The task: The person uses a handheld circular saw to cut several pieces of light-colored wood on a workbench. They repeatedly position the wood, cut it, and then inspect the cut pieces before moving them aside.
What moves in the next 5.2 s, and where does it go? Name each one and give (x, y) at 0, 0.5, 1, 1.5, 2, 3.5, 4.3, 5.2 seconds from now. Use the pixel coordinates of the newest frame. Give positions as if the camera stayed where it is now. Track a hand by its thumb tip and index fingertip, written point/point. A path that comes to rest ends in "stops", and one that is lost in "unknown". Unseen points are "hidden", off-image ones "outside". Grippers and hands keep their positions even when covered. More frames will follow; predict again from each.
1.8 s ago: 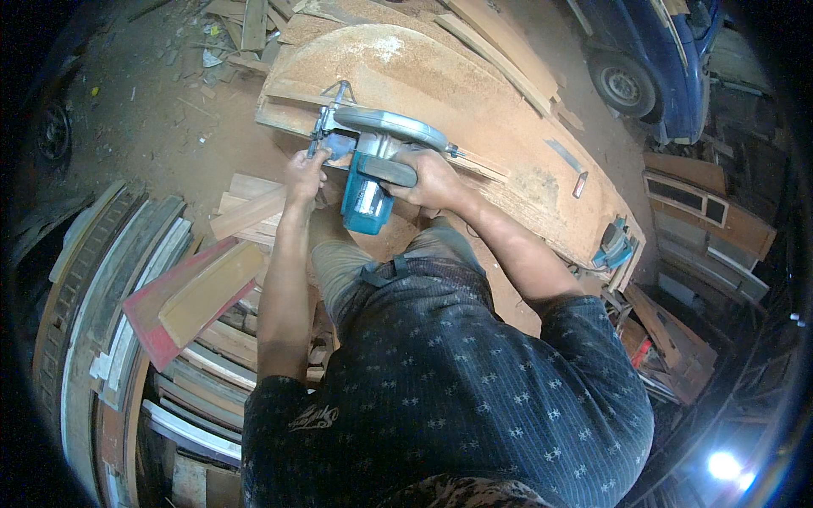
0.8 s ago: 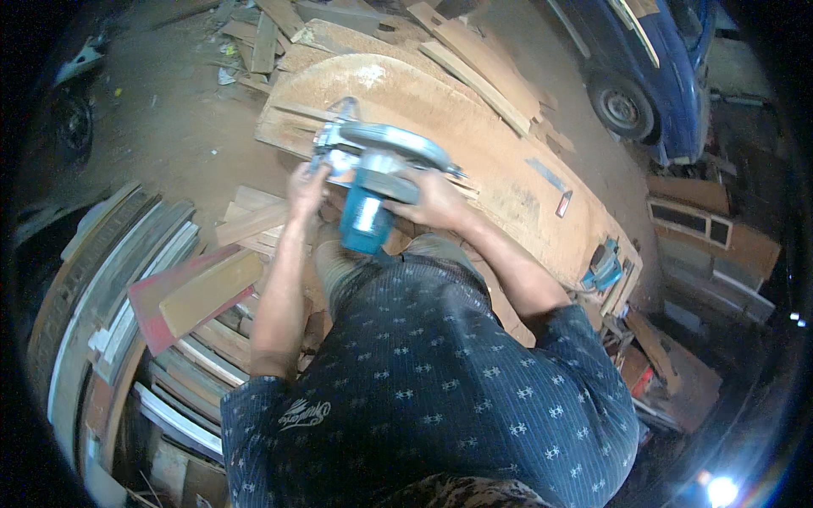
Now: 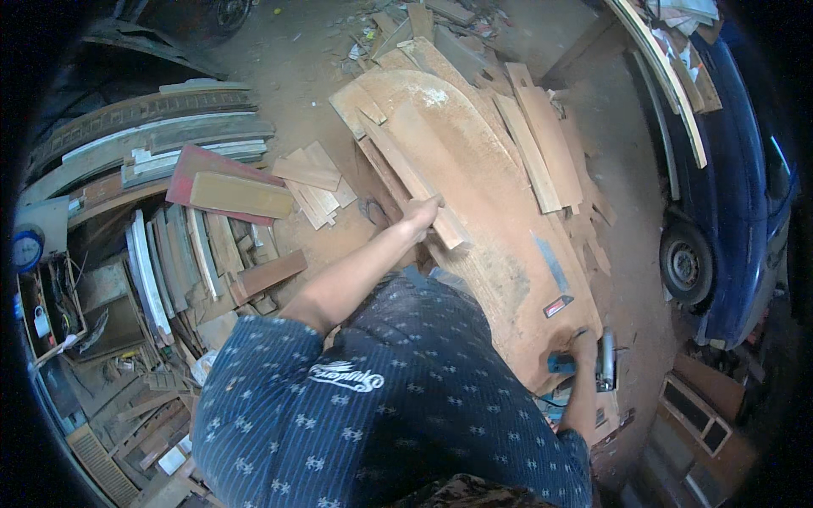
teal circular saw: (591, 362) (567, 329) stops
light wooden board: (409, 182) (382, 204) (360, 224) (287, 253) (275, 254) (392, 399) (365, 386) (365, 386)
thin light wooden board: (418, 175) (404, 187) (403, 221) (356, 249) (260, 207) (277, 299) hidden hidden
left hand: (440, 198)/(434, 206) (390, 195)/(397, 197) (357, 256)/(360, 248) (252, 284)/(269, 275) (232, 296)/(242, 288) (348, 384)/(351, 383) (383, 392)/(387, 391) (383, 418)/(386, 416)
right hand: (574, 334)/(579, 337) (520, 310)/(525, 308) (416, 232)/(420, 236) (378, 270)/(392, 266) (290, 240)/(304, 220) (303, 291)/(323, 287) (308, 199)/(316, 182) (393, 329)/(402, 323)

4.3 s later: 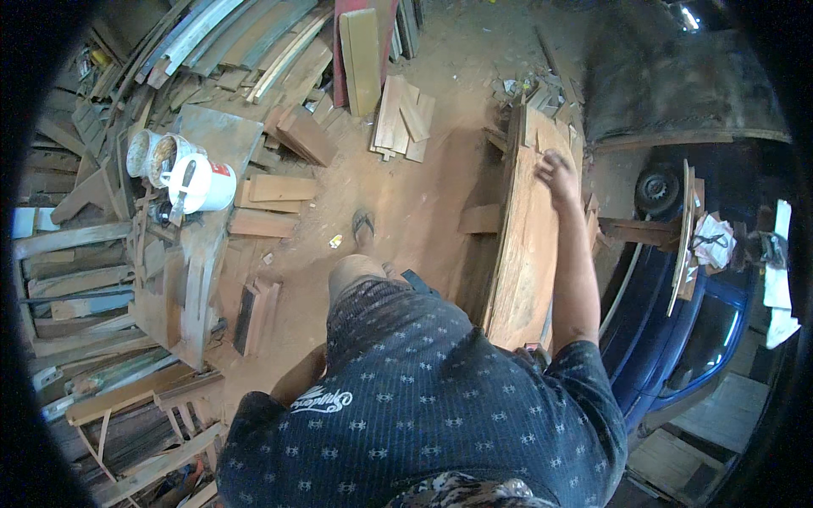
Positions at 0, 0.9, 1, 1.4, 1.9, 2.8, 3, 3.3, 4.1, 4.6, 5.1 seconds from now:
pale timber block with gray side: (283, 189) (283, 189) (283, 189) (283, 189) (281, 186) (389, 233) (453, 240) (518, 240) (530, 184) (533, 202) (533, 202)
left hand: (338, 333)/(335, 334) (319, 360)/(314, 360) (316, 361)/(311, 362) (285, 326)/(279, 322) (280, 195)/(259, 183) (362, 197)/(361, 195) (435, 166)/(422, 184) (505, 165)/(491, 178) (394, 182)/(371, 188) (460, 166)/(445, 170) (471, 183)/(458, 178)
right hand: (549, 154)/(547, 150) (437, 280)/(438, 281) (426, 274)/(429, 276) (395, 278)/(399, 280) (400, 315)/(403, 320) (414, 288)/(436, 264) (460, 285)/(478, 263) (514, 292)/(524, 280) (521, 220)/(528, 219) (516, 314)/(516, 319) (509, 364)/(509, 364)

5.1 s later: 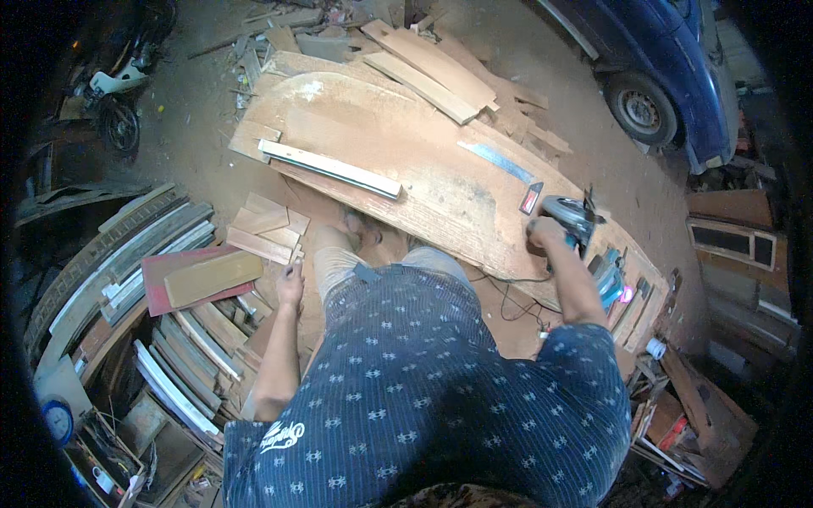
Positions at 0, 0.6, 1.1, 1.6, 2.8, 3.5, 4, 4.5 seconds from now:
teal circular saw: (568, 222) (510, 250) (440, 241) (421, 231) (470, 248) (468, 235) (469, 224) (474, 228)
pale timber block with gray side: (330, 169) (330, 169) (330, 169) (330, 169) (358, 151) (347, 150) (352, 153) (348, 147)
left hand: (297, 260)/(295, 265) (459, 206)/(455, 218) (413, 219)/(408, 223) (398, 216)/(392, 218) (354, 157)/(357, 147) (340, 156)/(342, 144) (344, 157)/(347, 148) (338, 149)/(342, 142)
right hand: (535, 237)/(540, 232) (536, 269)/(536, 256) (458, 272)/(460, 248) (433, 255)/(440, 242) (493, 268)/(501, 259) (492, 253)/(500, 247) (493, 243)/(501, 238) (497, 247)/(505, 239)

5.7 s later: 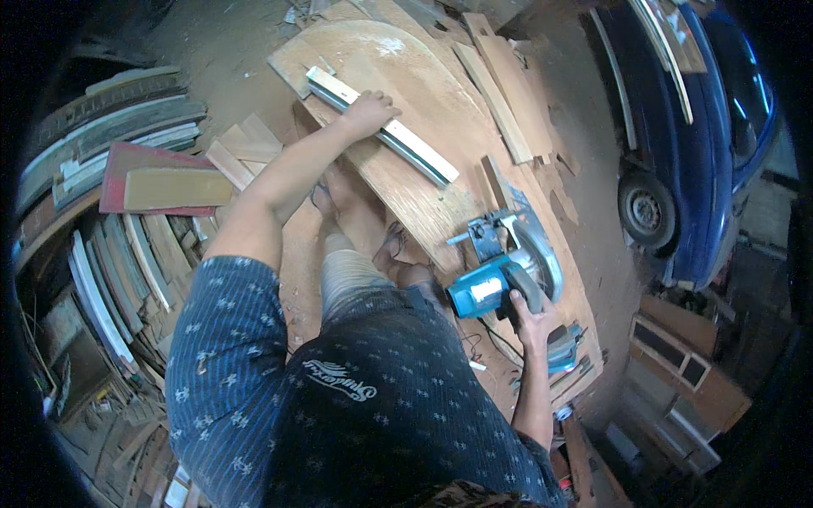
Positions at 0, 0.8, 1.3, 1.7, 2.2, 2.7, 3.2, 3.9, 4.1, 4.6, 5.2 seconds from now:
teal circular saw: (508, 272) (470, 225) (463, 218) (453, 211) (437, 198) (420, 188) (403, 174) (376, 153) (369, 150) (367, 144) (346, 129)
left hand: (390, 119)/(395, 114) (437, 195)/(423, 192) (429, 186)/(417, 188) (422, 180)/(412, 190) (404, 171)/(395, 178) (388, 162)/(379, 168) (370, 149)/(362, 157) (347, 130)/(346, 137) (336, 129)/(337, 136) (336, 123)/(335, 130) (320, 111)/(317, 119)
right hand: (514, 293)/(519, 285) (479, 252)/(486, 244) (468, 239)/(477, 233) (459, 234)/(468, 226) (446, 226)/(453, 211) (427, 215)/(433, 201) (404, 198)/(411, 183) (374, 180)/(382, 164) (362, 176)/(372, 163) (362, 167)/(369, 154) (338, 149)/(347, 137)

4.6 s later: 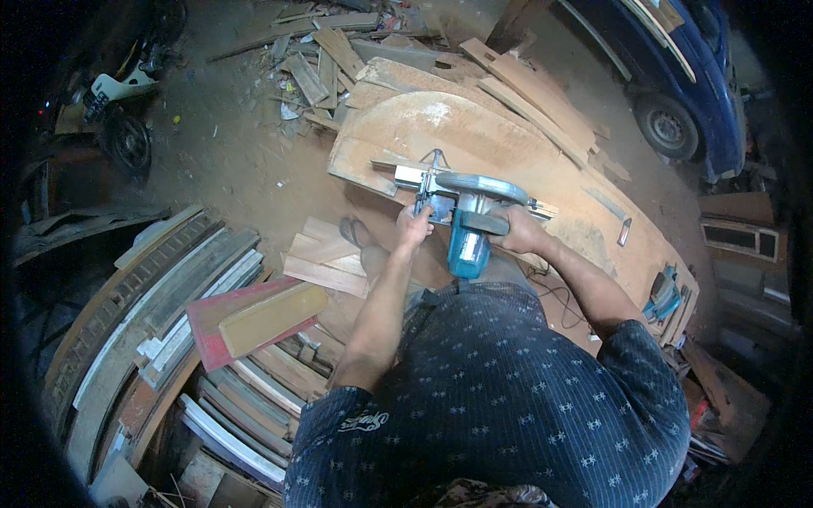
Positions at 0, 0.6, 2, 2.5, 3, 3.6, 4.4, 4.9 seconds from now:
teal circular saw: (474, 215) (452, 210) (423, 194) (664, 252) (640, 263) stops
pale timber block with gray side: (412, 178) (412, 178) (412, 178) (458, 187) (476, 198) (453, 171) (442, 196) (432, 187)
left hand: (430, 206)/(428, 211) (410, 202)/(408, 209) (376, 185)/(375, 188) (516, 209)/(510, 184) (510, 208)/(514, 192) (437, 209)/(408, 199) (420, 349)/(415, 346) (390, 317)/(381, 318)
right hand: (491, 239)/(489, 226) (468, 234)/(467, 220) (434, 230)/(442, 206) (674, 236)/(665, 222) (597, 266)/(599, 269) (534, 221)/(537, 197) (523, 213)/(531, 193) (593, 280)/(593, 276)

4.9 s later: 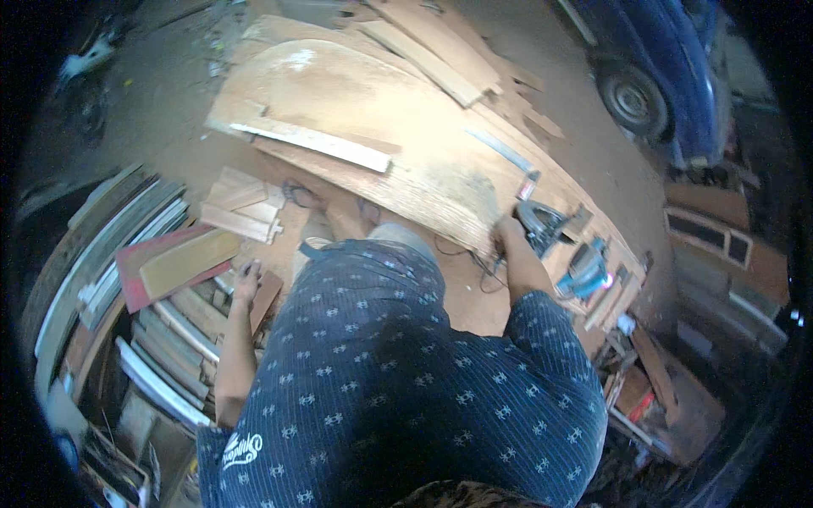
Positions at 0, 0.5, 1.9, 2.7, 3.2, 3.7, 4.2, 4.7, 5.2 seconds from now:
teal circular saw: (544, 226) (569, 246) (413, 199) (391, 189) (369, 184) (351, 179) (333, 173) (313, 168) (285, 162)
left hand: (258, 259)/(257, 260) (401, 199)/(393, 193) (376, 186)/(368, 191) (357, 174)/(353, 183) (337, 171)/(333, 179) (322, 167)/(320, 175) (309, 162)/(306, 169) (290, 156)/(286, 166) (264, 150)/(264, 156)
right hand: (498, 241)/(500, 236) (570, 251)/(577, 241) (429, 229)/(428, 212) (408, 215)/(413, 203) (388, 211)/(391, 196) (369, 209)/(370, 191) (347, 202)/(350, 186) (325, 196)/(325, 180) (293, 187)/(295, 171)

